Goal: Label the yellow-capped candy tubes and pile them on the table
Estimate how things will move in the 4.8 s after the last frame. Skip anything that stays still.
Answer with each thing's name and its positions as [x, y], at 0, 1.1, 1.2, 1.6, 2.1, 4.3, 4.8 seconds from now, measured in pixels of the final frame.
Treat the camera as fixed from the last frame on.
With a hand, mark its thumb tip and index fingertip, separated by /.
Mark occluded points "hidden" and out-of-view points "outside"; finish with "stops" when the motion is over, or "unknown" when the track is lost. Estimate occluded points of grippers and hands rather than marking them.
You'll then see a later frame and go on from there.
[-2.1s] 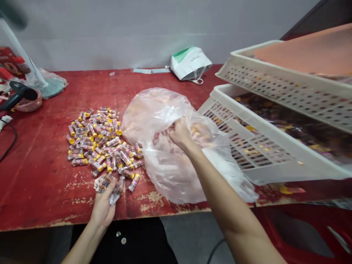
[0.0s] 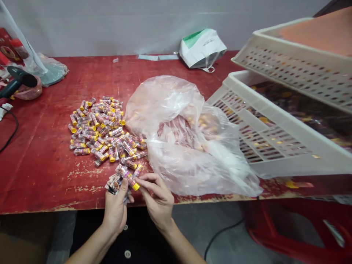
stack of printed labels: [117, 186] [115, 183] [112, 180] [114, 181] [113, 183] [116, 179] [114, 182]
left hand: [129, 179]/[127, 181] [119, 174]/[121, 171] [117, 171]/[119, 168] [121, 171]/[118, 168] [114, 170]/[117, 170] [122, 172]/[119, 169] [119, 169]/[117, 167]

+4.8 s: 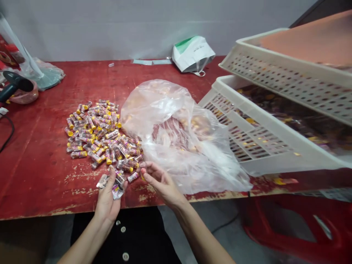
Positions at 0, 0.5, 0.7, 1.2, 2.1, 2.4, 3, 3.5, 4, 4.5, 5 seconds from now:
stack of printed labels: [111, 184] [111, 186] [112, 189] [113, 191] [114, 186] [115, 184] [113, 181] [118, 179] [112, 183] [109, 181] [108, 184]
yellow-capped candy tube: [144, 174] [134, 190] [130, 186] [130, 188] [127, 182] [128, 179] [125, 169] stops
yellow-capped candy tube: hidden hidden hidden hidden hidden hidden hidden [156, 163] [131, 170] [135, 166] [139, 184]
left hand: [116, 171]/[114, 169] [115, 171]/[116, 169] [118, 174]/[117, 173] [119, 176]/[118, 175] [128, 183]/[125, 180] [131, 182]/[126, 175] [122, 173]/[120, 169] [127, 168]/[123, 168] [119, 175]/[118, 174] [115, 169]/[114, 172] [113, 171]/[113, 171]
right hand: [143, 176]/[139, 169] [132, 193]/[129, 183] [138, 191]/[131, 181] [141, 194]/[136, 188] [137, 192]/[131, 183] [139, 187]/[134, 181] [148, 119]/[149, 117] [147, 172]/[148, 170] [121, 177]/[125, 177] [135, 170]/[132, 170] [133, 182]/[133, 182]

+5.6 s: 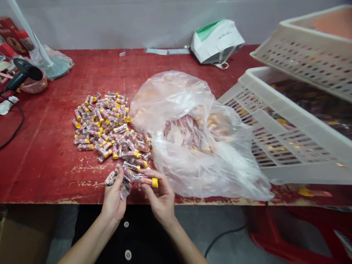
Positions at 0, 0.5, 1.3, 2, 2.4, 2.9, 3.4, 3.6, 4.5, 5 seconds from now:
yellow-capped candy tube: [146, 181] [148, 183] [143, 189] [142, 186] [137, 173] hidden hidden hidden hidden hidden
yellow-capped candy tube: hidden hidden hidden hidden hidden hidden hidden [184, 122] [150, 177] [135, 183]
left hand: [124, 168]/[122, 168] [124, 167]/[123, 170] [124, 168]/[120, 169] [132, 173]/[130, 171] [139, 172]/[135, 169] [127, 171]/[126, 165] [126, 171]/[124, 166] [124, 169]/[122, 164] [125, 169]/[125, 169] [134, 179]/[132, 175]
right hand: [144, 183]/[145, 175] [153, 187]/[150, 178] [153, 198]/[145, 187] [152, 196]/[147, 179] [147, 179]/[143, 175] [182, 119]/[176, 119] [154, 125]/[155, 123] [169, 126]/[164, 127] [151, 182]/[157, 170] [147, 193]/[142, 184]

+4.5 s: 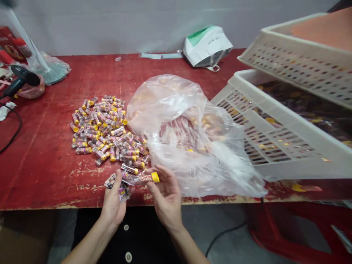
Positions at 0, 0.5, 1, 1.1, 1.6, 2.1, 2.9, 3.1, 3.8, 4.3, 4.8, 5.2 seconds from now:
stack of printed labels: [117, 186] [117, 185] [113, 176] [113, 178] [120, 183] [122, 182] [120, 187] [124, 190] [121, 187] [129, 182] [120, 172] [121, 181]
yellow-capped candy tube: [146, 178] [133, 185] hidden hidden hidden hidden hidden hidden hidden hidden hidden hidden
yellow-capped candy tube: hidden hidden hidden hidden [192, 151] [160, 172] [152, 183] [155, 185] [138, 186] [144, 183] hidden hidden
yellow-capped candy tube: hidden hidden hidden hidden hidden [187, 145] [187, 145] [187, 145] [187, 145] [187, 145] [197, 139] [136, 173]
left hand: [123, 171]/[123, 171] [131, 181]/[129, 177] [122, 167]/[119, 162] [121, 170]/[119, 165] [128, 174]/[127, 171] [128, 170]/[126, 170] [126, 171]/[126, 170] [129, 173]/[129, 171] [137, 181]/[135, 180] [145, 179]/[141, 180] [128, 167]/[127, 163] [127, 171]/[124, 166]
right hand: [148, 183]/[153, 171] [145, 194]/[139, 185] [176, 145]/[171, 137] [187, 140]/[179, 139] [188, 156]/[191, 152] [151, 167]/[153, 165] [150, 189]/[154, 175] [152, 187]/[161, 175] [152, 200]/[146, 185] [152, 189]/[150, 187] [189, 138]/[190, 140] [132, 176]/[132, 177]

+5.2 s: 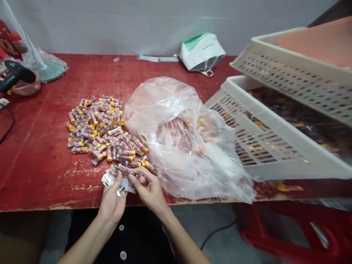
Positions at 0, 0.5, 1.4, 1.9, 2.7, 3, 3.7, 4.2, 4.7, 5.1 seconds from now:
stack of printed labels: [117, 181] [109, 180] [118, 185] [113, 181] [115, 177] [105, 170] [114, 177] [117, 180] [107, 181] [105, 181]
yellow-capped candy tube: [132, 173] [133, 173] [144, 189] [131, 183] [135, 153] hidden hidden hidden hidden hidden
yellow-capped candy tube: hidden hidden hidden hidden hidden hidden hidden hidden [137, 182] [144, 196]
left hand: [123, 171]/[120, 166] [118, 168]/[115, 172] [126, 174]/[123, 175] [125, 174]/[123, 181] [121, 162]/[120, 163] [120, 166]/[113, 160] [130, 174]/[125, 170] [131, 172]/[123, 182] [120, 174]/[115, 182] [111, 169]/[108, 180]
right hand: [128, 176]/[127, 177] [134, 171]/[133, 170] [150, 195]/[145, 180] [139, 189]/[136, 180] [142, 163]/[140, 158] [175, 127]/[168, 124] [182, 146]/[179, 142] [186, 137]/[181, 138] [125, 178]/[127, 182] [137, 195]/[140, 177]

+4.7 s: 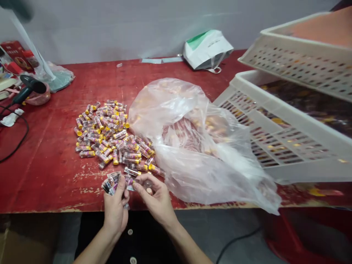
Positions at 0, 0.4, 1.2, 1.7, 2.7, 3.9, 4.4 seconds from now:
stack of printed labels: [114, 184] [112, 184] [115, 187] [123, 183] [117, 177] [104, 176] [93, 183]
yellow-capped candy tube: [144, 186] [151, 199] [136, 195] [137, 185] hidden hidden hidden
left hand: [126, 177]/[122, 185] [117, 172]/[115, 183] [125, 180]/[128, 185] [135, 181]/[135, 186] [128, 173]/[124, 170] [119, 169]/[111, 165] [108, 174]/[101, 172]
right hand: [132, 181]/[134, 185] [144, 199]/[147, 180] [148, 201]/[140, 185] [147, 190]/[145, 187] [192, 158]/[191, 155] [144, 187]/[144, 170] [141, 181]/[139, 170]

